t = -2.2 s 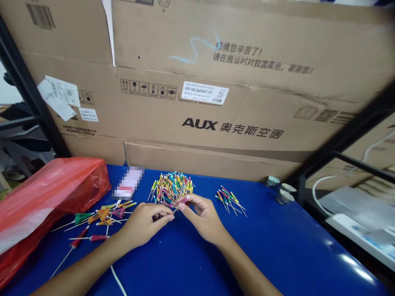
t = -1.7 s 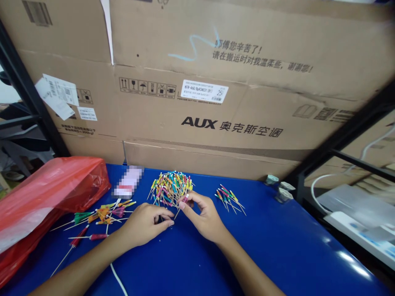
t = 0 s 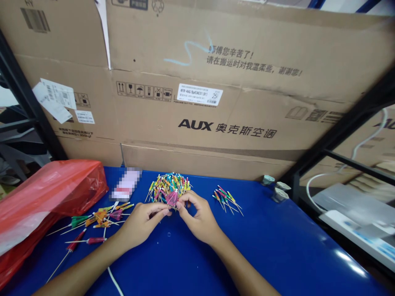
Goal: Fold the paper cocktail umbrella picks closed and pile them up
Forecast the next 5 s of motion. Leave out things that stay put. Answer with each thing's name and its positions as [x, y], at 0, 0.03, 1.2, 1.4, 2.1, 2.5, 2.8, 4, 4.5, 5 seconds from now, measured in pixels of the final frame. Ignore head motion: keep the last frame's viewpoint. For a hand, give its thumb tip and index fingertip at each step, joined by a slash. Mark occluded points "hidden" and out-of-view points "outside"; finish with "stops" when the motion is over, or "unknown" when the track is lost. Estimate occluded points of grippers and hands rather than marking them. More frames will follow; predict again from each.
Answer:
pink paper cocktail umbrella: [173, 200] [172, 200] [165, 193] [167, 197] [174, 206] [173, 200] [165, 209] [158, 199] [169, 215] [169, 214]
left hand: [167, 209]/[173, 211] [167, 208]/[172, 210] [166, 205]/[171, 206] [169, 210]/[172, 212] [171, 215]/[174, 219] [169, 212]/[171, 210] [162, 203]/[166, 197] [162, 200]/[158, 203] [171, 221]/[168, 221] [171, 220]/[167, 220]
right hand: [179, 202]/[178, 207] [179, 202]/[179, 206] [173, 207]/[167, 198] [169, 207]/[165, 209] [175, 206]/[172, 206] [174, 204]/[172, 207] [167, 210]/[169, 221] [168, 227]/[168, 231] [176, 205]/[172, 208] [175, 209]/[172, 208]

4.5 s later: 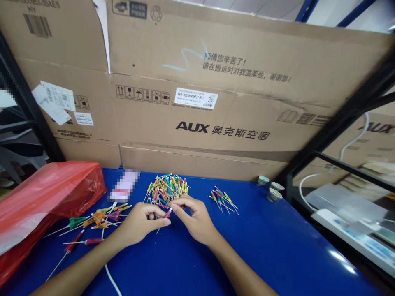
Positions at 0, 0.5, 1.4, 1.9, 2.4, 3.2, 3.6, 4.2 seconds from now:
pink paper cocktail umbrella: [167, 215] [167, 214] [165, 212] [164, 212] [169, 205] [170, 203] [170, 203] [214, 188]
left hand: [169, 220]/[166, 221] [169, 220]/[165, 220] [168, 218]/[165, 218] [167, 217]/[164, 217] [168, 213]/[170, 216] [166, 212]/[168, 214] [166, 211]/[167, 216] [160, 204]/[163, 198]
right hand: [174, 205]/[170, 208] [172, 208]/[169, 208] [168, 211]/[166, 209] [167, 211]/[165, 209] [173, 201]/[172, 201] [169, 205]/[169, 207] [169, 208]/[168, 212] [214, 190]/[215, 183]

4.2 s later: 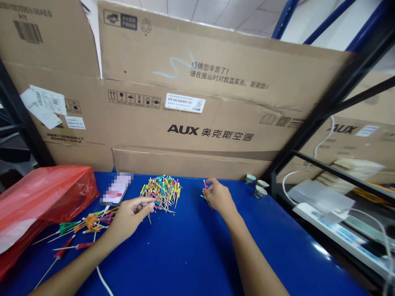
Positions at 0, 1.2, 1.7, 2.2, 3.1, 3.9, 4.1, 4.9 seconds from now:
blue paper cocktail umbrella: hidden hidden hidden [177, 173] [167, 207] [164, 208] [160, 201] [162, 205]
left hand: [153, 204]/[155, 198] [153, 206]/[156, 205] [156, 208]/[158, 206] [156, 207]/[159, 204] [159, 213]/[160, 212] [156, 210]/[158, 212] [155, 207]/[157, 209] [161, 216]/[163, 215]
right hand: [205, 189]/[206, 182] [180, 200]/[177, 189] [180, 200]/[177, 188] [185, 191]/[181, 180] [164, 211]/[162, 206] [173, 201]/[174, 203] [171, 212]/[171, 214] [166, 210]/[167, 215]

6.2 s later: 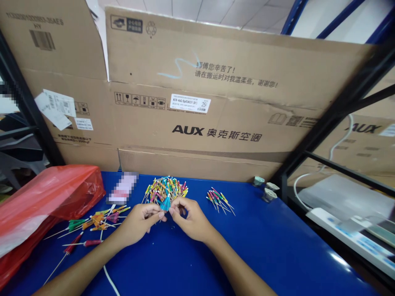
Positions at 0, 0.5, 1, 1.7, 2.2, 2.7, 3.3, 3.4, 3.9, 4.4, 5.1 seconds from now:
blue paper cocktail umbrella: [165, 204] [160, 195] [164, 202] [167, 206] [164, 202] [157, 209] [157, 203] [156, 203] [158, 205] [164, 214] [163, 215]
left hand: [164, 213]/[166, 217] [160, 205]/[163, 207] [164, 210]/[167, 213] [167, 212]/[169, 219] [155, 197]/[160, 195] [157, 199]/[157, 202] [161, 208]/[156, 211] [161, 208]/[153, 210] [162, 210]/[156, 212] [166, 220]/[163, 221] [166, 221]/[164, 221]
right hand: [171, 209]/[173, 214] [168, 212]/[161, 207] [164, 208]/[161, 210] [170, 204]/[166, 209] [166, 205]/[165, 209] [158, 218]/[159, 222] [168, 214]/[163, 218] [174, 219]/[169, 222] [171, 218]/[170, 219] [172, 207]/[170, 210] [168, 211]/[166, 209]

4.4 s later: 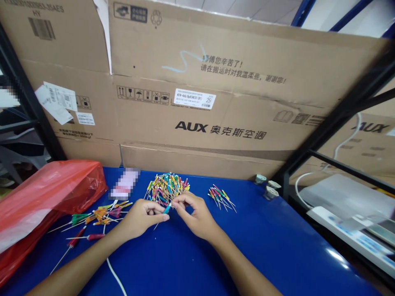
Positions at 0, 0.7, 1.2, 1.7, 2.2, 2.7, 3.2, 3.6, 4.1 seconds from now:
blue paper cocktail umbrella: [167, 210] [166, 211] [166, 211] [169, 202] [169, 201] [183, 190] [213, 191] hidden hidden
left hand: [169, 216]/[165, 217] [169, 217]/[167, 217] [169, 216]/[166, 216] [169, 211]/[169, 216] [167, 210]/[167, 214] [165, 207]/[168, 205] [163, 204]/[164, 206] [165, 206]/[165, 208] [165, 207]/[165, 212]
right hand: [176, 204]/[173, 206] [172, 208]/[169, 206] [169, 207]/[168, 206] [170, 200]/[169, 203] [170, 203]/[172, 207] [181, 192]/[180, 194] [213, 187]/[217, 195] [186, 202]/[181, 189] [187, 193]/[184, 194]

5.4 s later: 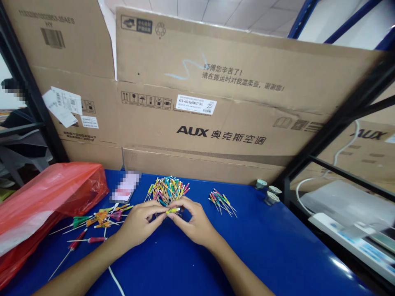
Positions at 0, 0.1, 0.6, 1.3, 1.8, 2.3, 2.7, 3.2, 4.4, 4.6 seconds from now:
yellow paper cocktail umbrella: [172, 211] [173, 212] [176, 216] [172, 215] [169, 211] [166, 215] [164, 214] [165, 205] [169, 205] [168, 204]
left hand: [165, 213]/[172, 208] [166, 215]/[173, 210] [165, 218]/[170, 217] [164, 217]/[167, 215] [161, 214]/[165, 211] [159, 217]/[163, 214] [157, 214]/[161, 214] [161, 209]/[162, 204] [168, 216]/[168, 216] [166, 212]/[167, 214]
right hand: [172, 214]/[169, 207] [172, 215]/[168, 211] [172, 216]/[171, 216] [175, 215]/[173, 216] [178, 210]/[178, 211] [172, 216]/[170, 215] [174, 215]/[173, 216] [173, 222]/[171, 223] [172, 210]/[173, 213] [175, 207]/[177, 213]

